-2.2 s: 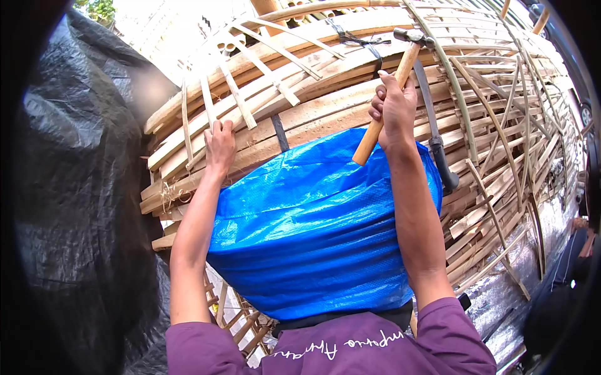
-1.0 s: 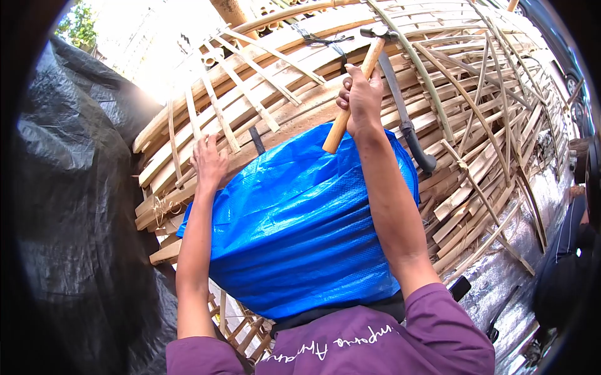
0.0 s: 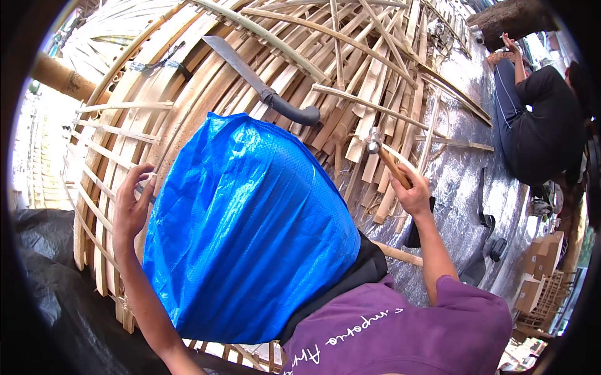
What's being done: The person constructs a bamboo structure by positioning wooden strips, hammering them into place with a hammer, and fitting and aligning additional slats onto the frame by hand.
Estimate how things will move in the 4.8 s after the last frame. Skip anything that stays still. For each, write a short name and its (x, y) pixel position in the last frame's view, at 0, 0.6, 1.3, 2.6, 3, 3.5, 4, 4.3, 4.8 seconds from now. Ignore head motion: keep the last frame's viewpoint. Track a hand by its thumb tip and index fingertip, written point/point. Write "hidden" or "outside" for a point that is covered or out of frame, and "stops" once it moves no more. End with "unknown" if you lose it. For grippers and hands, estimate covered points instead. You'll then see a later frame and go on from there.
long tan bamboo slat: (457, 92) (457, 92) (457, 92) (457, 92) (457, 92) (457, 92) (464, 70) (485, 60) outside
left hand: (151, 181)/(150, 168) (156, 188)/(156, 180) (130, 233)/(130, 222) (132, 294)/(131, 289) (132, 297)/(133, 293) (132, 299)/(133, 294) (132, 300)/(135, 296) (130, 298)/(131, 293) (126, 297)/(117, 287)
right hand: (392, 178)/(395, 167) (395, 183)/(393, 173) (440, 98)/(446, 88) (434, 120)/(438, 123) (438, 105)/(439, 109) (433, 110)/(436, 115) (441, 85)/(441, 86) (458, 42)/(459, 44) outside

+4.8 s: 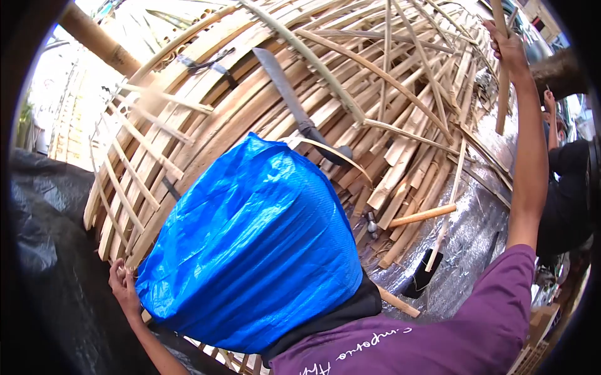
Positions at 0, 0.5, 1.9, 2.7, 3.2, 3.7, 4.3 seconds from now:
long tan bamboo slat: (502, 47) (230, 81) (144, 189) stops
left hand: (126, 272)/(120, 261) (120, 249)/(99, 239) (128, 240)/(121, 234) (118, 256)/(124, 256) stops
right hand: (488, 23)/(487, 26) (289, 80)/(289, 69) (196, 112)/(206, 89) (216, 93)/(226, 95) (210, 91)/(217, 98) (208, 96)/(216, 101) (209, 96)/(215, 97)

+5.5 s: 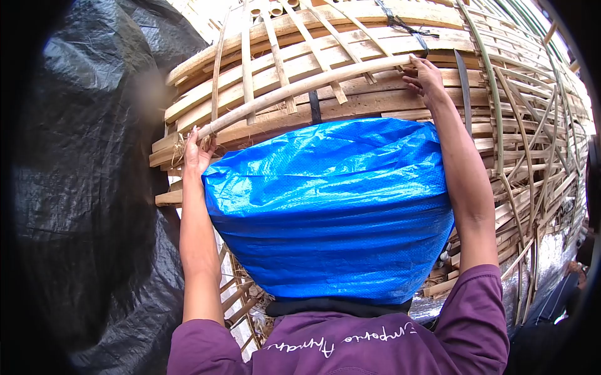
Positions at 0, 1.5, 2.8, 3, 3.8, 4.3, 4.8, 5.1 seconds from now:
left hand: (194, 127)/(201, 127) (182, 124)/(184, 124) (198, 128)/(198, 128) stops

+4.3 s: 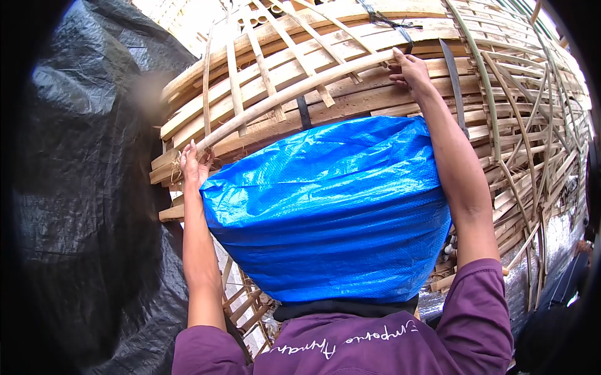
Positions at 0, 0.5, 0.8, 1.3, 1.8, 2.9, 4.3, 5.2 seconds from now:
right hand: (393, 48)/(392, 60) (393, 48)/(391, 60) (392, 49)/(391, 59) (392, 49)/(392, 60) (396, 45)/(392, 53) (389, 33)/(380, 48) (379, 44)/(378, 53) (386, 49)/(379, 55)

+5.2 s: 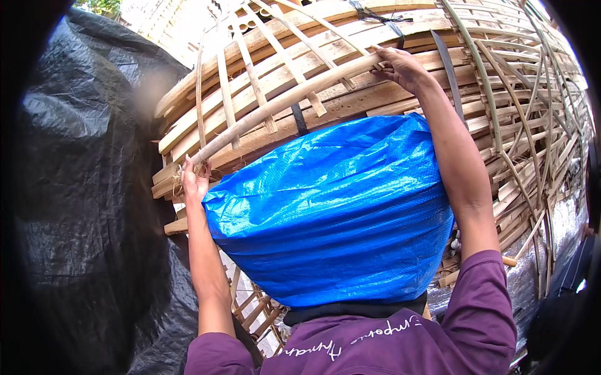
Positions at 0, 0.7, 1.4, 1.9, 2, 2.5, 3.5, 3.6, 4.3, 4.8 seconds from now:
long tan bamboo slat: (283, 100) (283, 100) (284, 101) (279, 105) (279, 104) (275, 108) stops
left hand: (185, 156)/(193, 156) (185, 157)/(191, 155) (187, 153)/(207, 161) (183, 155)/(203, 159) (182, 155)/(202, 159) stops
right hand: (376, 45)/(370, 52) (377, 48)/(369, 50) (372, 51)/(370, 61) (370, 53)/(370, 64) (371, 51)/(368, 61) (370, 57)/(366, 63) stops

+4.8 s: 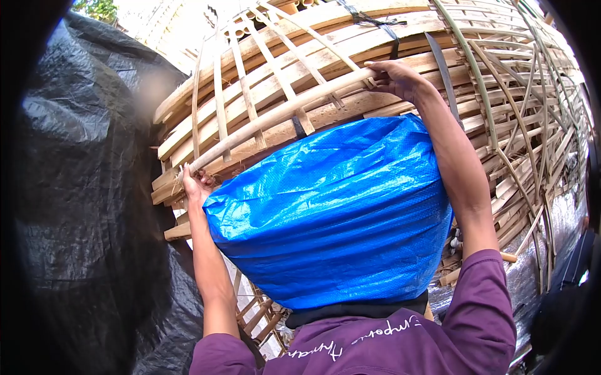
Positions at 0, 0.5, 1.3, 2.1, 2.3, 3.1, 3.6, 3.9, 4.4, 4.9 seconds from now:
long tan bamboo slat: (275, 113) (275, 115) (295, 85) (576, 237) (567, 249) (556, 240) stops
short pale bamboo strip: (531, 232) (531, 232) (531, 232) (531, 232) (531, 232) (543, 262) (561, 284) (565, 285) (572, 230) (518, 164)
right hand: (368, 63)/(364, 70) (370, 66)/(364, 71) (396, 33)/(391, 39) (565, 287)/(564, 285) (553, 289)/(551, 287) (517, 233)/(521, 232) (535, 246)/(533, 240) (547, 231)/(544, 229) (556, 191)/(558, 190) (542, 144)/(543, 140)

